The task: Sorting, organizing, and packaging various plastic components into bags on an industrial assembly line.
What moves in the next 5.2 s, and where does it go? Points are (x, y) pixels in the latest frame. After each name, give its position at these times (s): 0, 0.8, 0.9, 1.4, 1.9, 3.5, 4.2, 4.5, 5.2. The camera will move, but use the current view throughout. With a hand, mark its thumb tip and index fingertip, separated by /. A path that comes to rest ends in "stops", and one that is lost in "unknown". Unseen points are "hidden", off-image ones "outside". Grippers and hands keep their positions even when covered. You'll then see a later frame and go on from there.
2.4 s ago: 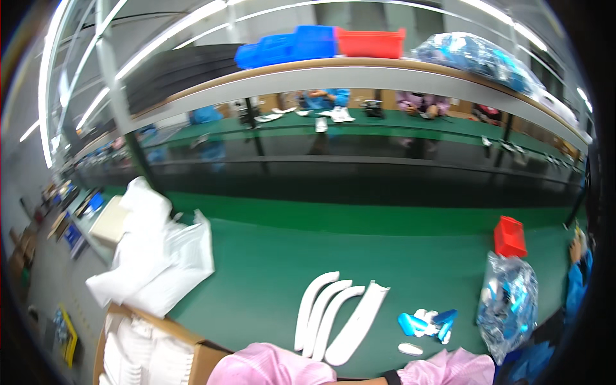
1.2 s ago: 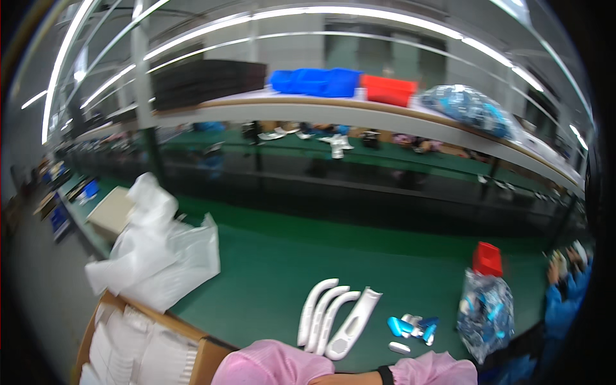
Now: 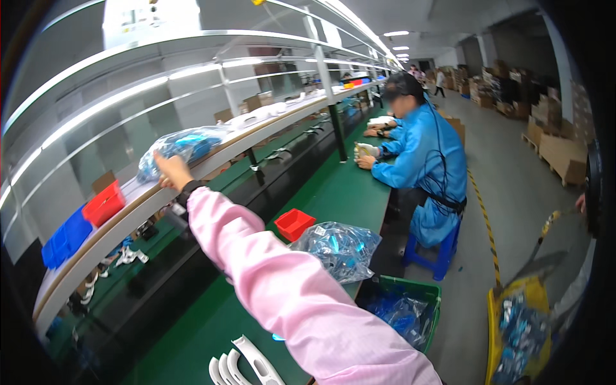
clear bag of blue plastic parts: (183, 151) (167, 152) (168, 146) (172, 121) (365, 170) (423, 297) (460, 304) (498, 322) (536, 314)
left hand: (347, 358)/(345, 357) (248, 364)/(230, 355) (245, 366)/(228, 354) (246, 361)/(233, 348) (352, 373)/(348, 368) (357, 337)/(332, 312) (394, 319)/(404, 318) (388, 323)/(396, 324) (375, 333)/(376, 333)
right hand: (158, 149)/(164, 175) (172, 130)/(166, 143) (178, 116)/(172, 129) (205, 43)/(189, 53) (325, 46)/(307, 56) (506, 275)/(507, 285) (511, 280)/(506, 303) (507, 304)/(498, 319) (552, 299)/(543, 303)

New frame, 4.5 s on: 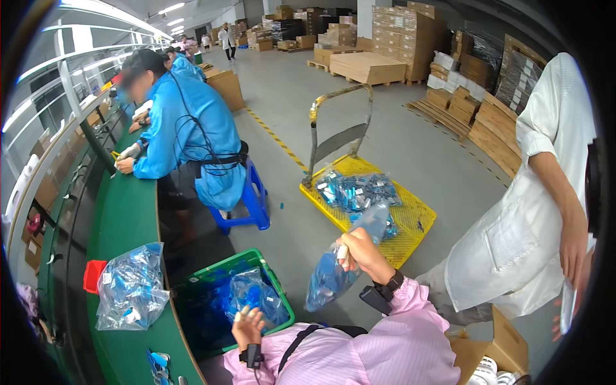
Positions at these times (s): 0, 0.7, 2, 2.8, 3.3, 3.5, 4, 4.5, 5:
clear bag of blue plastic parts: (339, 265) (392, 208) (395, 223) (406, 234) (401, 234) (409, 228) (425, 224) (399, 229) (393, 223)
left hand: (237, 313)/(247, 306) (239, 325)/(240, 323) (239, 332)/(241, 329) (242, 329)/(242, 327) (238, 329)/(239, 327) (241, 328)/(241, 325) (243, 328)/(245, 325) (240, 333)/(240, 330) (236, 334)/(236, 329)
right hand: (338, 238)/(338, 257) (402, 186)/(393, 195) (397, 243)/(397, 246) (410, 250)/(408, 252) (408, 250)/(407, 249) (426, 232)/(425, 231) (444, 199)/(441, 199) (388, 248)/(385, 253) (335, 260)/(335, 261)

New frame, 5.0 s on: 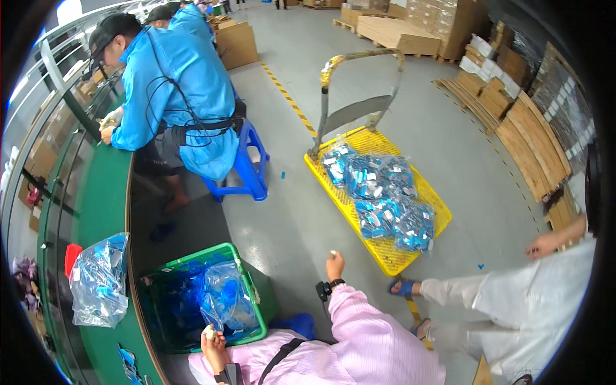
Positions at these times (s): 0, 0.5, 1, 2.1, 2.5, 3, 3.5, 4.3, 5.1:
bunch of small blue and white parts: (130, 366) (130, 366) (130, 366) (129, 361) (142, 361) (124, 352) (100, 294) (105, 309) hidden
translucent plastic lens strip: hidden hidden hidden hidden hidden hidden (111, 327) hidden (129, 352)
left hand: (207, 332)/(208, 325) (215, 331)/(214, 325) (123, 336)/(114, 335) (137, 367)/(121, 368) (154, 366)/(133, 363) (131, 355)/(116, 350) (111, 297)/(95, 295) (122, 324)/(96, 316) (172, 382)/(160, 380)
right hand: (330, 252)/(330, 252) (197, 234)/(195, 229) (124, 297)/(113, 268) (147, 367)/(122, 353) (150, 362)/(129, 353) (129, 353)/(116, 346) (108, 298)/(93, 284) (114, 310)/(101, 303) (128, 349)/(123, 344)

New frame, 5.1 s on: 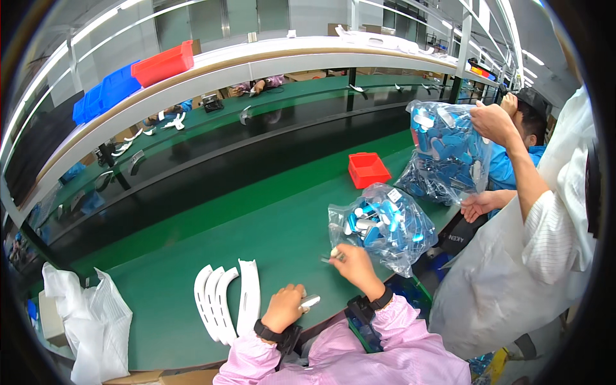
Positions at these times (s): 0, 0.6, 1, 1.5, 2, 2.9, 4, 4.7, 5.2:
white curved plastic housing: (249, 297) (249, 297) (249, 297) (249, 297) (249, 297) (257, 290) (301, 311) (282, 287) (280, 283)
small white oval part: (310, 302) (341, 206) hidden hidden hidden hidden hidden hidden hidden
translucent plastic lens strip: (328, 260) (328, 242) (327, 230) (327, 216) (344, 243) hidden (293, 309) (288, 294) (287, 292)
left hand: (306, 307)/(303, 294) (346, 222)/(344, 211) (338, 238)/(332, 224) (321, 216)/(319, 214) (341, 252)/(343, 234) (270, 308)/(247, 292) (292, 319)/(288, 311) (280, 300)/(274, 288) (279, 299)/(273, 289)
right hand: (333, 259)/(337, 254) (378, 240)/(384, 231) (375, 250)/(379, 241) (382, 251)/(384, 243) (342, 245)/(345, 239) (270, 290)/(264, 279) (309, 317)/(300, 312) (292, 296)/(295, 284) (290, 302)/(291, 291)

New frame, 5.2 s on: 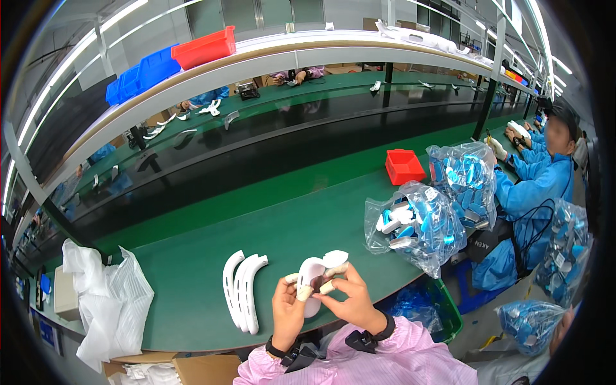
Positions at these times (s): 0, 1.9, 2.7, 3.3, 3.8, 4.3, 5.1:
white curved plastic housing: (313, 273) (318, 277) (319, 280) (317, 283) (328, 286) (326, 283) (278, 259)
translucent plastic lens strip: (317, 283) hidden hidden hidden (332, 299) (352, 288) hidden
left hand: (309, 289)/(303, 279) (310, 295)/(318, 280) (314, 300)/(315, 294) (310, 290)/(313, 283) (316, 284)/(323, 277) (315, 280)/(322, 273) (368, 214)/(369, 210)
right hand: (319, 293)/(322, 283) (335, 280)/(328, 276) (321, 285)/(323, 271) (324, 297)/(332, 286) (335, 293)/(330, 283) (358, 278)/(355, 273) (425, 242)/(430, 244)

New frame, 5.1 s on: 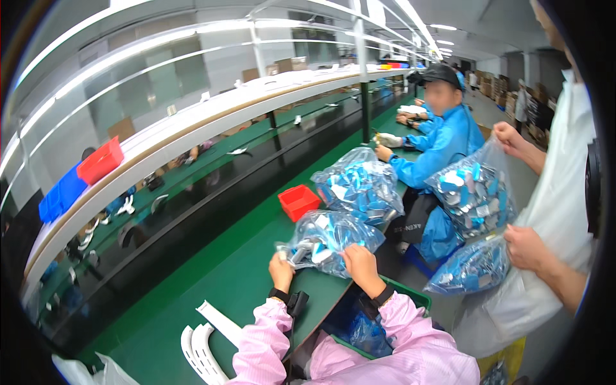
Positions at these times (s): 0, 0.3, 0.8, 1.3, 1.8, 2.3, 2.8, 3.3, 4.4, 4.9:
clear bag of blue and white parts: (330, 244) (360, 257) outside outside (491, 365) (486, 372) (490, 374) (492, 363) (499, 360) hidden
left hand: (283, 255)/(283, 251) (296, 223)/(306, 219) (425, 364)/(434, 364) (445, 356)/(451, 345) (355, 321)/(355, 317) (305, 316)/(304, 313) (322, 321)/(320, 316) (319, 323)/(318, 319) (326, 356)/(327, 348) (255, 299)/(238, 289)
right hand: (341, 255)/(347, 255) (399, 216)/(396, 236) outside/(426, 366) (474, 374)/(470, 374) (508, 357)/(506, 355) outside (498, 384)/outside (487, 369)/(486, 373) (440, 338)/(441, 341) (327, 258)/(332, 245)

